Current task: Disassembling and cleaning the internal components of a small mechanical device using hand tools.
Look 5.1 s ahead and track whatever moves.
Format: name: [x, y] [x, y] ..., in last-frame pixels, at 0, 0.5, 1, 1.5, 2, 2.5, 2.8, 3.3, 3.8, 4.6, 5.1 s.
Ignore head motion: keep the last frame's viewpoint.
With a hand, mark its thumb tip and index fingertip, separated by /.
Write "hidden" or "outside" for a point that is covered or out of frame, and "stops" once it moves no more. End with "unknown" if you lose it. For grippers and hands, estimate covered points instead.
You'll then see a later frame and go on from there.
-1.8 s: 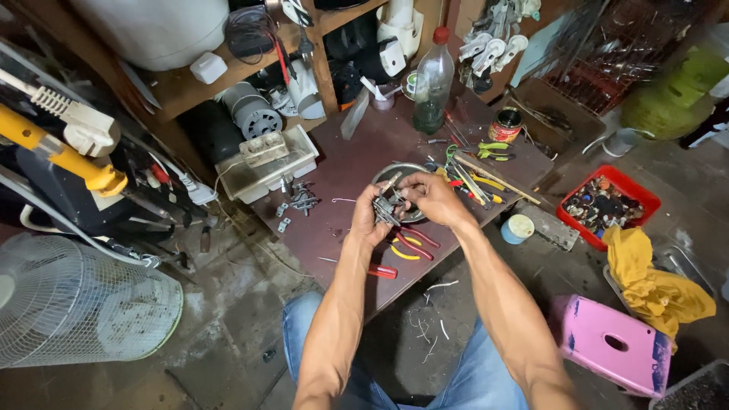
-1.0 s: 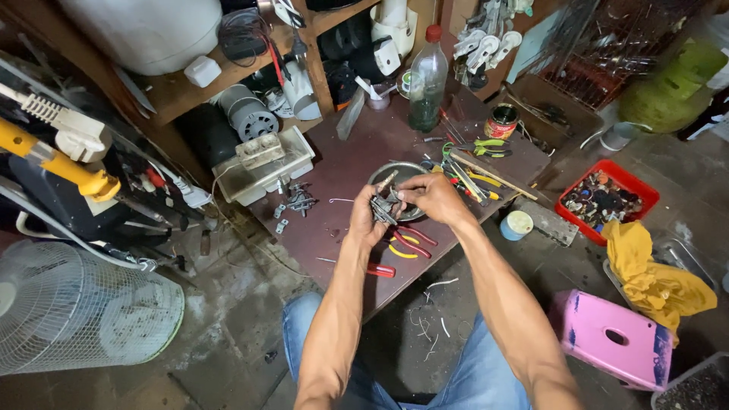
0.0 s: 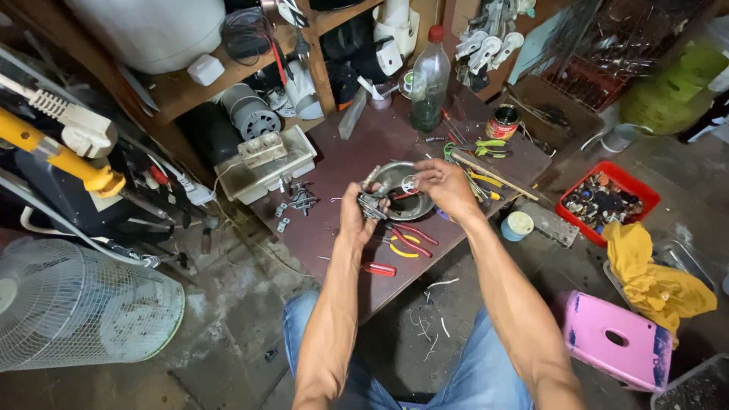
grey metal mechanism body: [370, 204] [369, 207] [377, 213] [373, 206] [383, 209] [349, 216] [350, 222] [339, 224] [342, 231] [327, 227] [326, 227]
red-handled screwdriver: [371, 268] [371, 268] [371, 268] [371, 268] [371, 268] [371, 268] [376, 269] [383, 265] [390, 251] [375, 287] [370, 281]
left hand: [367, 185]/[378, 186] [365, 185]/[377, 186] [378, 191]/[388, 195] [363, 191]/[369, 190] [368, 192]/[384, 196] [328, 212]/[342, 211] [324, 215]/[343, 210] [311, 221]/[333, 215] [322, 225]/[320, 224] [290, 216]/[321, 218] [307, 209]/[327, 217]
right hand: [414, 184]/[416, 166] [415, 192]/[415, 176] [396, 205]/[392, 189] [407, 198]/[404, 182] [397, 206]/[396, 200] [420, 238]/[406, 230] [377, 278]/[378, 266] [389, 274]/[389, 261] [369, 261]/[385, 239] [376, 290]/[369, 269] [374, 282]/[364, 264]

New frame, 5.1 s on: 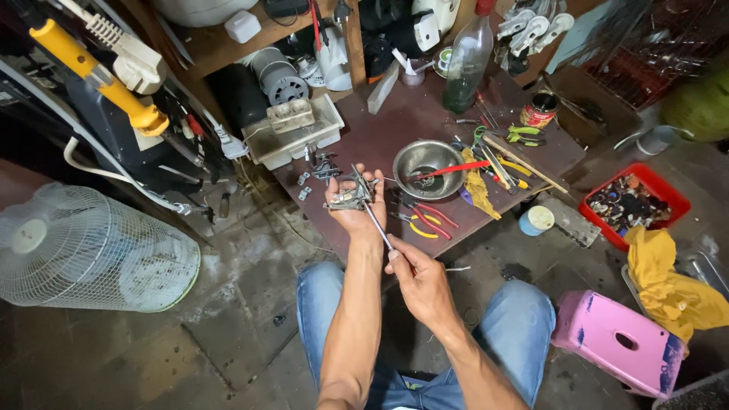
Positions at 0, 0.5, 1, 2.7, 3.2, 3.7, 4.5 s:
grey metal mechanism body: [350, 198] [360, 195] [375, 192] [330, 287] [325, 270] [348, 252] [389, 206]
red-handled screwdriver: [394, 252] [402, 249] [407, 247] [364, 329] hidden hidden [454, 203]
metal shaft with flat plate: [360, 180] [370, 176] [384, 173] [332, 265] [324, 252] [354, 223] [392, 187]
left hand: [332, 178]/[351, 188] [342, 175]/[365, 189] [357, 172]/[381, 186] [325, 262]/[337, 268] [311, 258]/[327, 263] [322, 250]/[344, 256] [368, 196]/[385, 198]
right hand: [394, 256]/[385, 237] [409, 240]/[402, 252] [408, 240]/[397, 246] [347, 326]/[353, 317] unknown

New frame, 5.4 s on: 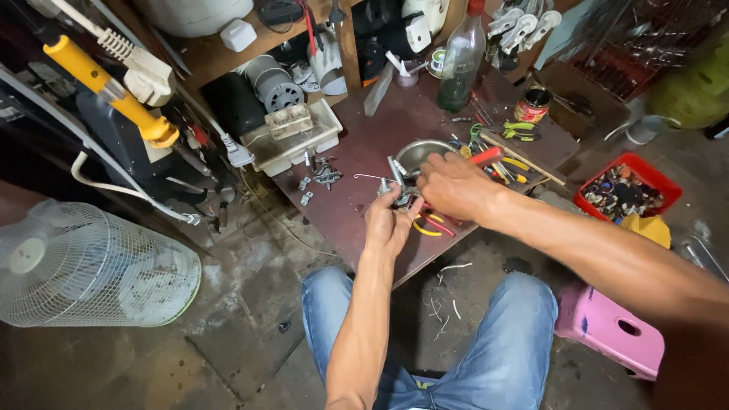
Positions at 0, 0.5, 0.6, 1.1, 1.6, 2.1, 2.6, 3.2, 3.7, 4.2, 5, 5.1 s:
grey metal mechanism body: [398, 195] [394, 194] [394, 196] [391, 196] [362, 205] [325, 217] [358, 219] [383, 220] [372, 223] [359, 228] [352, 232] [353, 232]
red-handled screwdriver: [469, 163] [466, 161] [458, 155] [461, 167] [434, 182] [418, 209] [417, 233] [430, 232] [438, 237] [482, 164] [523, 164] [530, 159]
metal shaft with flat plate: [396, 173] [393, 173] [392, 175] [389, 175] [361, 184] [319, 200] [352, 199] [391, 202] [407, 201] [438, 151] [425, 168] [425, 168]
left hand: [395, 186]/[397, 183] [396, 187]/[396, 183] [397, 188]/[397, 184] [396, 191]/[396, 185] [368, 201]/[364, 194] [327, 214]/[323, 213] [355, 214]/[355, 209] [383, 213]/[388, 211] [375, 217]/[380, 219] [357, 222]/[364, 222] [349, 226]/[356, 225] [349, 226]/[356, 225]
right hand: [429, 189]/[429, 187] [420, 191]/[421, 187] [416, 189]/[415, 184] [409, 200]/[411, 192] [370, 211]/[386, 206] [364, 212]/[372, 217] [371, 194]/[370, 197] [398, 195]/[397, 198] [415, 184]/[417, 194] [444, 145]/[442, 149] [465, 178]/[473, 175] [468, 179]/[479, 175]

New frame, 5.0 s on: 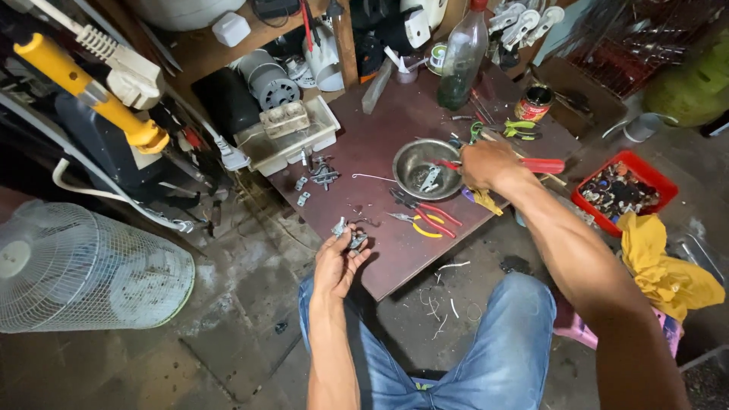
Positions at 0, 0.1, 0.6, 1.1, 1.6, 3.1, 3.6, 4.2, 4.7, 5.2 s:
grey metal mechanism body: [351, 236] [352, 235] [349, 238] [353, 242] [356, 239] [362, 218] [366, 219] [383, 217] [388, 218] [388, 219]
red-handled screwdriver: [526, 165] [533, 161] [517, 174] [521, 186] [527, 192] hidden [508, 252] [499, 243] [412, 268] [411, 270]
red toothbrush: [451, 166] [455, 174] [440, 178] [445, 185] [454, 185] [438, 172] [457, 181] stops
left hand: [347, 229]/[355, 228] [348, 230]/[354, 228] [345, 231]/[352, 230] [350, 232]/[356, 231] [351, 232]/[358, 230] [336, 212]/[357, 210] [343, 209]/[365, 213] [369, 205]/[380, 209] [366, 200]/[378, 203] [361, 200]/[376, 203]
right hand: [466, 179]/[475, 176] [470, 181]/[480, 176] [451, 185]/[457, 183] [455, 193]/[460, 190] [455, 192]/[461, 190] [437, 187]/[434, 181] [483, 247]/[484, 243] [500, 263]/[493, 256] [423, 288]/[414, 265] [423, 283]/[409, 266]

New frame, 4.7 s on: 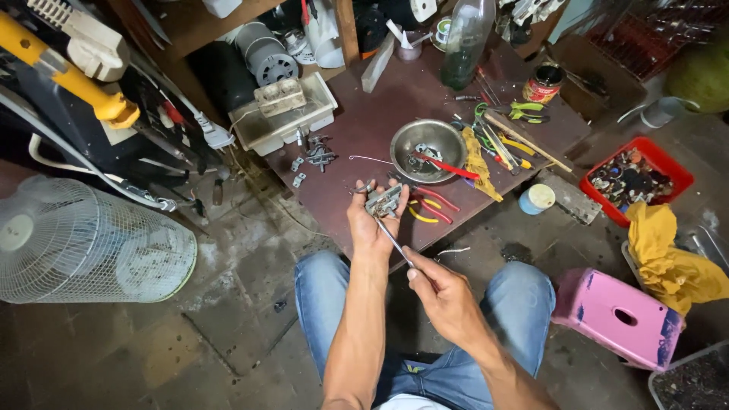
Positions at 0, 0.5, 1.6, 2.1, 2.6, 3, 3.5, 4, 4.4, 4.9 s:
grey metal mechanism body: [383, 202] [382, 203] [391, 183] [401, 175] [404, 175] [410, 176] [412, 175] [413, 170] [410, 159] [409, 147]
red-handled screwdriver: [403, 253] [401, 255] [429, 219] [436, 201] [483, 206] [497, 197] [499, 191] [497, 180] [494, 171] [494, 155]
left hand: [361, 182]/[373, 186] [354, 183]/[370, 186] [359, 170]/[381, 166] [376, 168]/[387, 160] [381, 169]/[390, 159] [386, 173]/[393, 164] [389, 173]/[396, 165] [389, 167]/[397, 161] [386, 156]/[393, 151] [388, 141]/[392, 137]
right hand: [413, 274]/[405, 250] [413, 269]/[401, 251] [428, 229]/[446, 217] [441, 210]/[457, 212] [446, 202]/[460, 202] [449, 196]/[459, 205] [448, 195]/[458, 199] [448, 188]/[454, 192] [449, 177]/[452, 176] [440, 163]/[447, 159]

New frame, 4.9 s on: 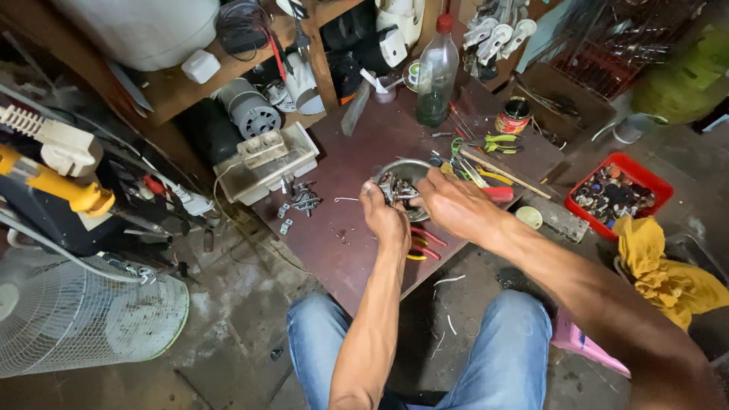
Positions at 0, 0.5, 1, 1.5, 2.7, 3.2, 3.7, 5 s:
grey metal mechanism body: [390, 189] [389, 189] [387, 189] [386, 189] [374, 193] [366, 201] [371, 202] [385, 204]
red-handled screwdriver: [469, 195] [470, 190] [469, 190] [468, 190] [459, 195] [522, 250] [509, 256] [408, 256]
left hand: [368, 185]/[373, 181] [370, 179]/[376, 179] [368, 180]/[373, 178] [371, 178]/[372, 177] [363, 188]/[356, 178] [344, 181]/[361, 185] [350, 185]/[371, 185] [359, 187]/[371, 188]
right hand: [419, 205]/[426, 200] [422, 202]/[431, 200] [422, 201]/[427, 195] [422, 197]/[429, 199] [424, 199]/[423, 198] [501, 239]/[502, 243] [499, 275]/[502, 251] [417, 267]/[408, 253]

